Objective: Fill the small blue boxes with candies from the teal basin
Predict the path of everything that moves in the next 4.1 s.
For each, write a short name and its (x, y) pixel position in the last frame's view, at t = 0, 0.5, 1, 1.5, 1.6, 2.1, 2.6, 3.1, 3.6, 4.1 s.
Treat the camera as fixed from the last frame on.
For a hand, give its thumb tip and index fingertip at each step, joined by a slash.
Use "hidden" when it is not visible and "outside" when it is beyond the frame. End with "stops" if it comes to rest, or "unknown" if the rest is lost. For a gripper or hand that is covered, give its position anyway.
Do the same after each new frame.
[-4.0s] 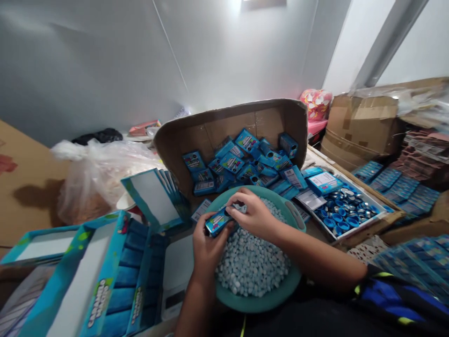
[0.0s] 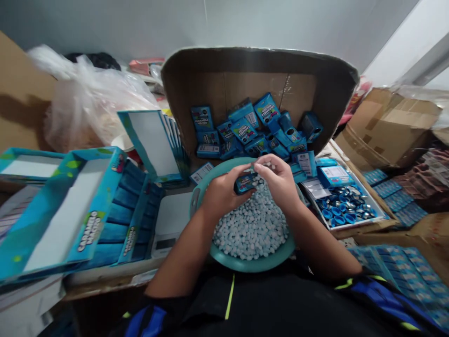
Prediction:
small blue candy box: (245, 183) (246, 189) (239, 188) (204, 188) (176, 188) (169, 201) (174, 206) stops
left hand: (254, 191)/(251, 165) (250, 194)/(249, 170) (244, 194)/(247, 173) (213, 194)/(202, 175) (188, 189)/(166, 172) (178, 202)/(154, 186) (175, 269)/(174, 273) (189, 257)/(186, 246) (182, 261)/(187, 250) (187, 255)/(188, 243)
right hand: (254, 167)/(255, 170) (256, 185)/(246, 177) (252, 182)/(242, 177) (244, 186)/(237, 184) (243, 190)/(236, 186) (243, 210)/(236, 202) (246, 209)/(241, 207) (245, 205)/(245, 208) (234, 207)/(229, 204) (188, 211)/(175, 199)

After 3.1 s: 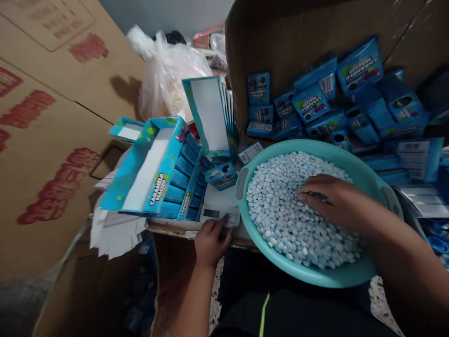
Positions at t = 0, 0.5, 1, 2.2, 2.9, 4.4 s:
left hand: (230, 226)/(228, 215) (224, 228)/(228, 219) (228, 223)/(230, 213) (227, 235)/(224, 248) stops
right hand: (300, 193)/(296, 196) (288, 192)/(280, 186) (233, 184)/(222, 170) (222, 177)/(214, 165) (231, 180)/(221, 172) unknown

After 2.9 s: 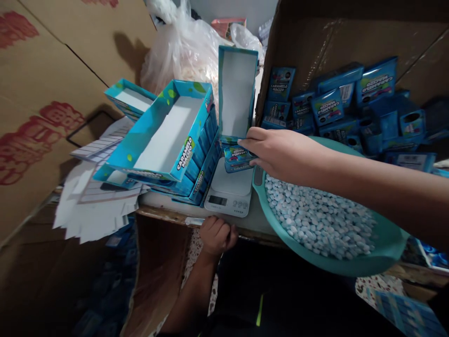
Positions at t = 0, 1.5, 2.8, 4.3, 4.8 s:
small blue candy box: (239, 157) (239, 157) (223, 161) (183, 78) (183, 78)
left hand: (233, 223)/(227, 237) (232, 222)/(227, 237) (172, 165)/(141, 151) unknown

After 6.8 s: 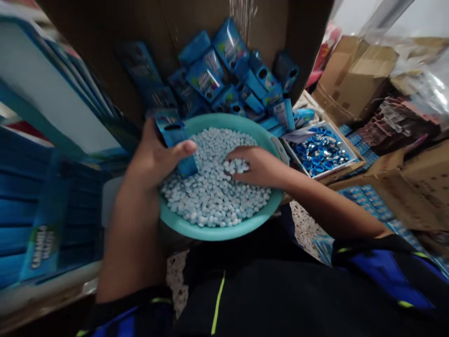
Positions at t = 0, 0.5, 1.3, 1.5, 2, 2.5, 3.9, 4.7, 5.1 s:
small blue candy box: (175, 142) (191, 153) (194, 146) (194, 147) (192, 147) (191, 146) (191, 141) (202, 144) (198, 142)
handful of pale blue candies: (236, 167) (227, 130) (208, 110) (206, 112) (197, 112) (196, 121) hidden hidden hidden
handful of pale blue candies: hidden hidden hidden hidden hidden hidden (238, 165) (216, 109) (214, 117)
left hand: (200, 144)/(174, 119) (210, 162)/(187, 134) (215, 161)/(191, 142) (215, 158)/(191, 142) (213, 157)/(188, 142) (210, 158)/(189, 137) (210, 154)/(179, 118) (219, 162)/(197, 134) (219, 161)/(197, 131)
right hand: (231, 178)/(223, 165) (212, 120)/(221, 131) (195, 73)/(199, 92) (191, 72)/(196, 93) (166, 67)/(198, 120) (176, 91)/(178, 113) (226, 174)/(229, 169) (209, 77)/(202, 93) (210, 82)/(208, 97)

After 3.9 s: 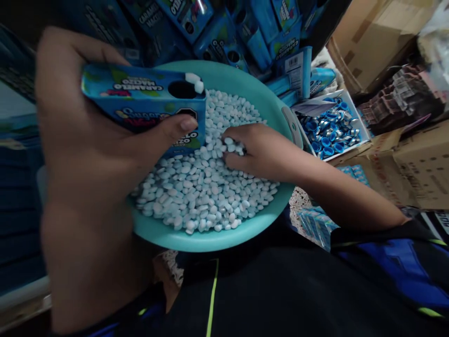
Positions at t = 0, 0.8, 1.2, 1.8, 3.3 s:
small blue candy box: (151, 103) (184, 114) (174, 111) (176, 114) (148, 109)
handful of pale blue candies: (234, 146) (200, 23) (194, 45) (182, 60) hidden
left hand: (193, 130)/(123, 50) (209, 144)/(166, 90) (208, 144)/(164, 84) (203, 148)/(162, 78) (190, 137)/(128, 69)

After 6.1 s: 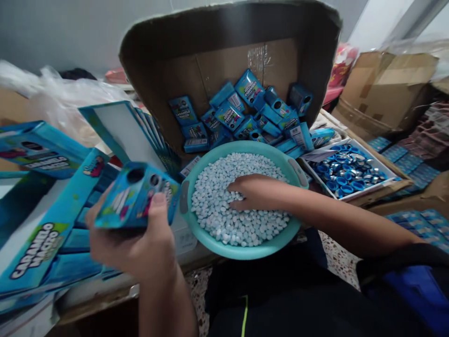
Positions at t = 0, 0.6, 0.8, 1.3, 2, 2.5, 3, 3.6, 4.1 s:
small blue candy box: hidden (222, 169) (223, 170) (225, 171) (226, 173) (219, 172) (212, 171) (214, 172) (215, 174)
handful of pale blue candies: hidden (245, 138) (239, 144) (239, 147) (232, 157) (227, 157) hidden hidden hidden
right hand: (232, 203)/(228, 195) (238, 117)/(238, 126) (233, 114)/(235, 123) (231, 124)/(236, 132) (228, 131)/(230, 145) (227, 138)/(228, 145) (222, 157)/(220, 165) (226, 158)/(222, 161) (223, 163)/(221, 169)

